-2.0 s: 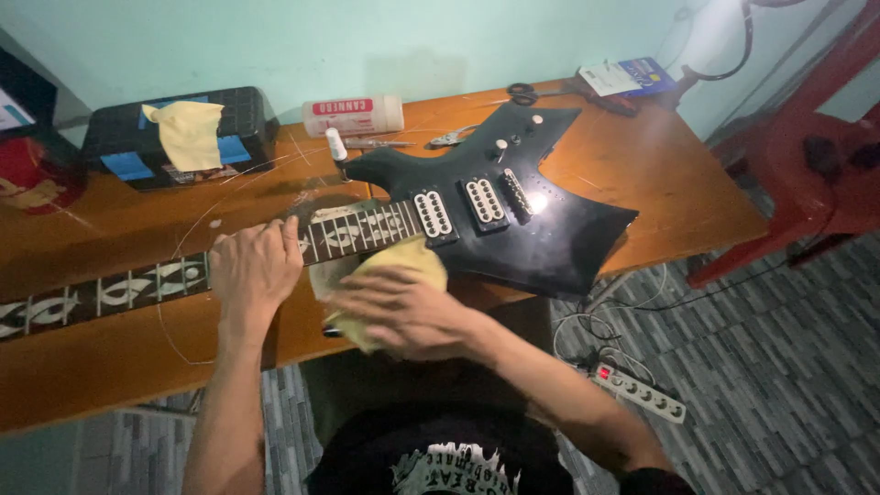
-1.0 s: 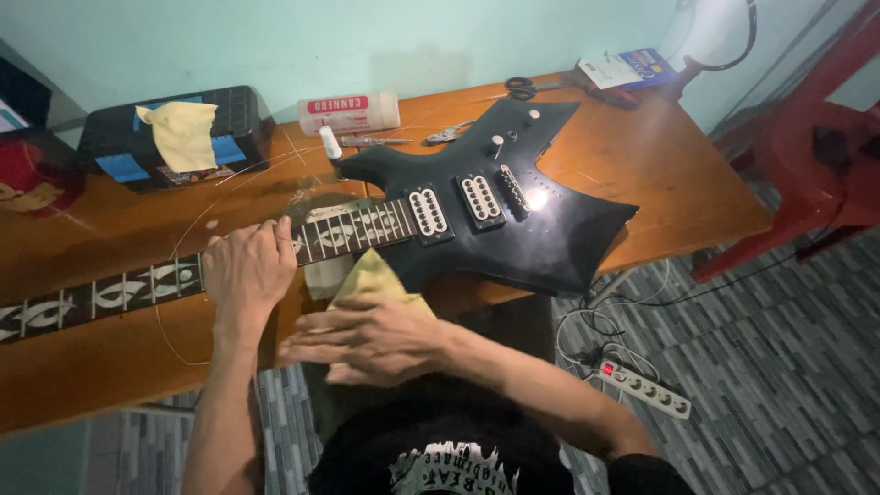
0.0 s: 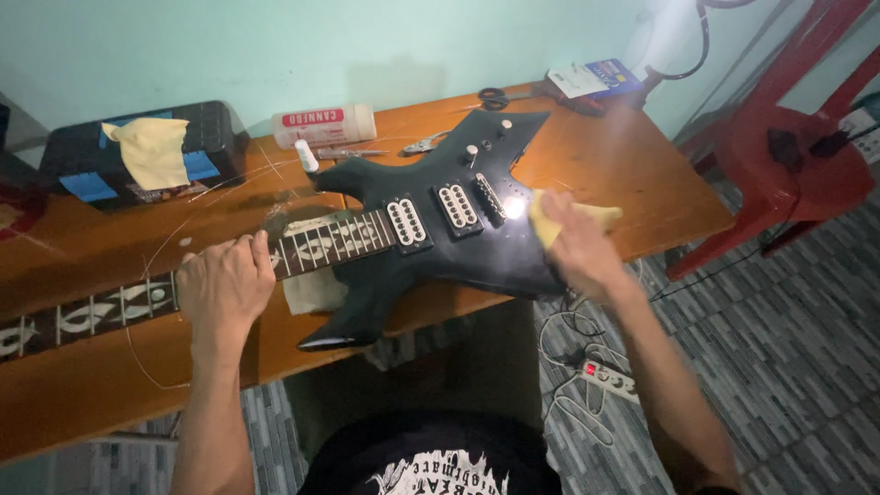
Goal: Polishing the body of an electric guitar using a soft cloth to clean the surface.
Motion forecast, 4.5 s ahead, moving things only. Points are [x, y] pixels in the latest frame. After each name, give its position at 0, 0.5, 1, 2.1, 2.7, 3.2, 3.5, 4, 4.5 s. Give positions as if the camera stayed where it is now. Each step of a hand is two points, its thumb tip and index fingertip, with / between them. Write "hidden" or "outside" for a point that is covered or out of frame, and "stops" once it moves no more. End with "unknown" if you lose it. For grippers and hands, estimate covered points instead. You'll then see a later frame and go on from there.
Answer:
yellow polishing cloth: [564, 220] [565, 229] [535, 256] [541, 257] [534, 255] [532, 232] [574, 232] [534, 280] [537, 271]
right hand: [551, 237]/[542, 202] [549, 263]/[529, 229] [524, 279]/[501, 251] [575, 230]/[592, 195] [516, 256]/[513, 255] [502, 227]/[510, 188] [570, 234]/[587, 200] [548, 297]/[533, 260] [540, 287]/[515, 248]

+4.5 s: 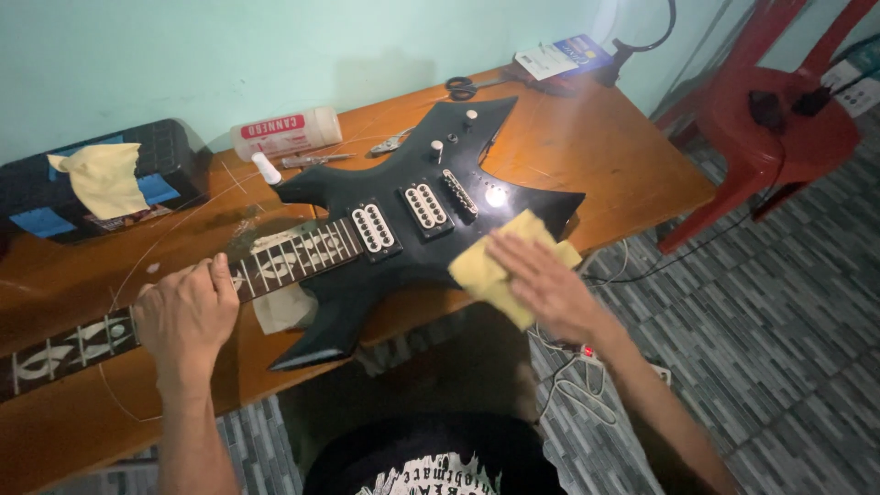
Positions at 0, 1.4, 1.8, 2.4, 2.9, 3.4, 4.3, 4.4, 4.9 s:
yellow polishing cloth: [509, 268] [493, 265] [515, 241] [500, 285] [526, 243] [549, 231] [506, 270] [511, 257] [427, 327]
right hand: [512, 285]/[486, 246] [483, 288]/[492, 295] [512, 239]/[515, 201] [504, 303]/[471, 267] [537, 249]/[515, 221] [566, 246]/[553, 200] [490, 322]/[472, 259] [491, 294]/[472, 244] [442, 339]/[445, 332]

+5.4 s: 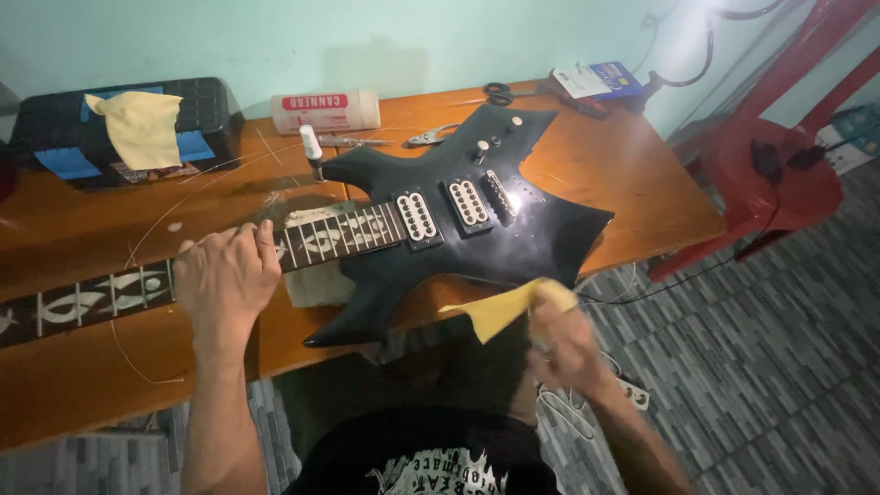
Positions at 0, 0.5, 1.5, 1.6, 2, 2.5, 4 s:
yellow polishing cloth: [506, 307] [497, 259] [451, 268] [466, 269] [427, 208] [510, 279] [565, 242]
right hand: [529, 354]/[536, 308] [491, 291]/[484, 250] [439, 304]/[446, 251] [445, 305]/[455, 245] [394, 193]/[402, 148] [488, 288]/[506, 225] [555, 238]/[554, 202]

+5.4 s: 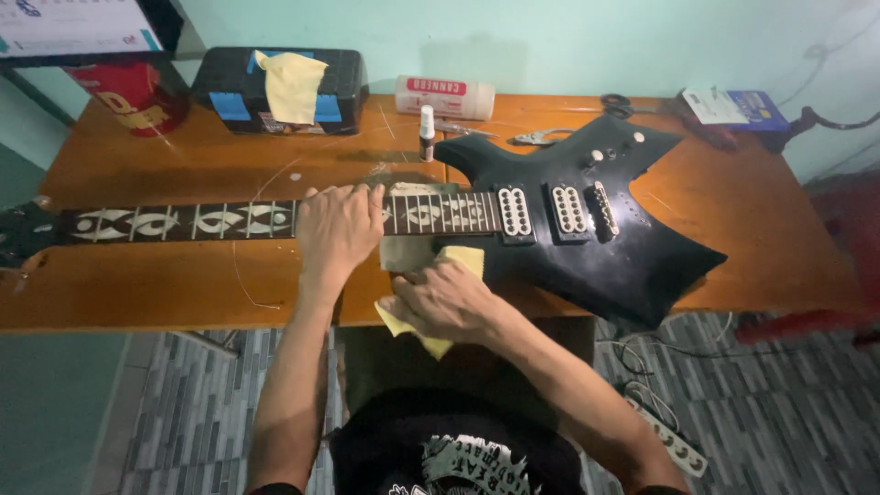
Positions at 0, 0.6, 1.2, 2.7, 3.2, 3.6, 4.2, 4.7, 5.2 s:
yellow polishing cloth: [437, 300] [534, 278] [450, 285] [627, 294] [436, 266] [555, 279] [554, 243] [632, 297] [644, 245]
right hand: [387, 303]/[411, 308] [510, 321]/[504, 267] [415, 323]/[403, 290] [610, 314]/[624, 265] [398, 314]/[385, 296] [524, 313]/[545, 251] [514, 273]/[528, 220] [632, 295]/[621, 257] [623, 224]/[631, 194]

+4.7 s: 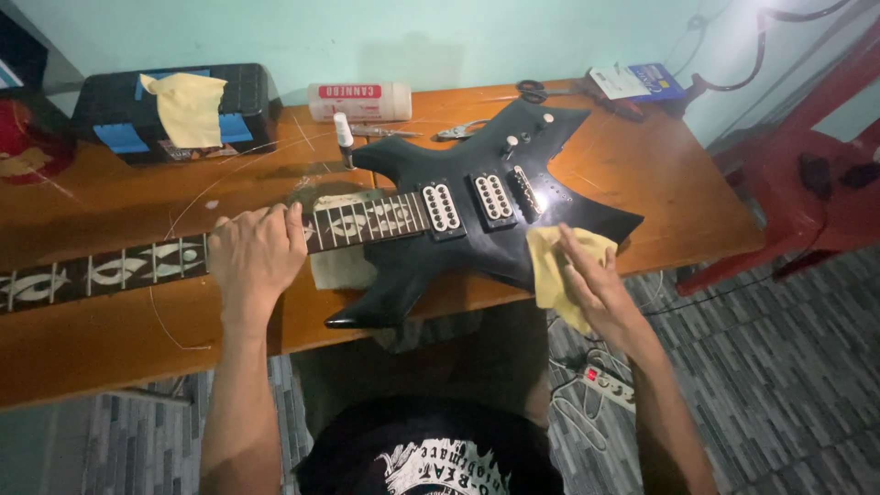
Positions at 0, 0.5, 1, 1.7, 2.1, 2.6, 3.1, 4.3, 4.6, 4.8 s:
yellow polishing cloth: [567, 272] [572, 221] [588, 235] [596, 237] [493, 255] [451, 189] [574, 265] [570, 251] [572, 218] [542, 188]
right hand: [566, 270]/[552, 236] [550, 204]/[554, 174] [572, 212]/[577, 197] [566, 232]/[585, 197] [459, 287]/[472, 226] [421, 171]/[432, 132] [562, 277]/[571, 242] [555, 269]/[550, 238] [545, 185]/[559, 202] [530, 152]/[542, 183]

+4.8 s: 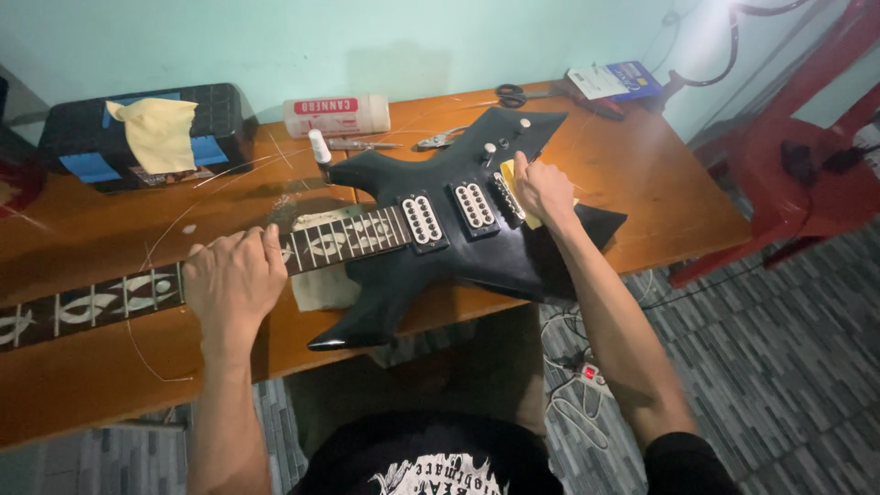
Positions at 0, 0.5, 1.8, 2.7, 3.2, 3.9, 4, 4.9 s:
yellow polishing cloth: [523, 193] [595, 231] [534, 199] [446, 203] [347, 184] hidden hidden [319, 179]
right hand: [508, 157]/[523, 186] [588, 201]/[595, 203] [529, 159]/[534, 156] [410, 209]/[409, 162] [321, 177]/[333, 178] [310, 192]/[328, 193] [304, 202]/[325, 200] [281, 150]/[321, 174]

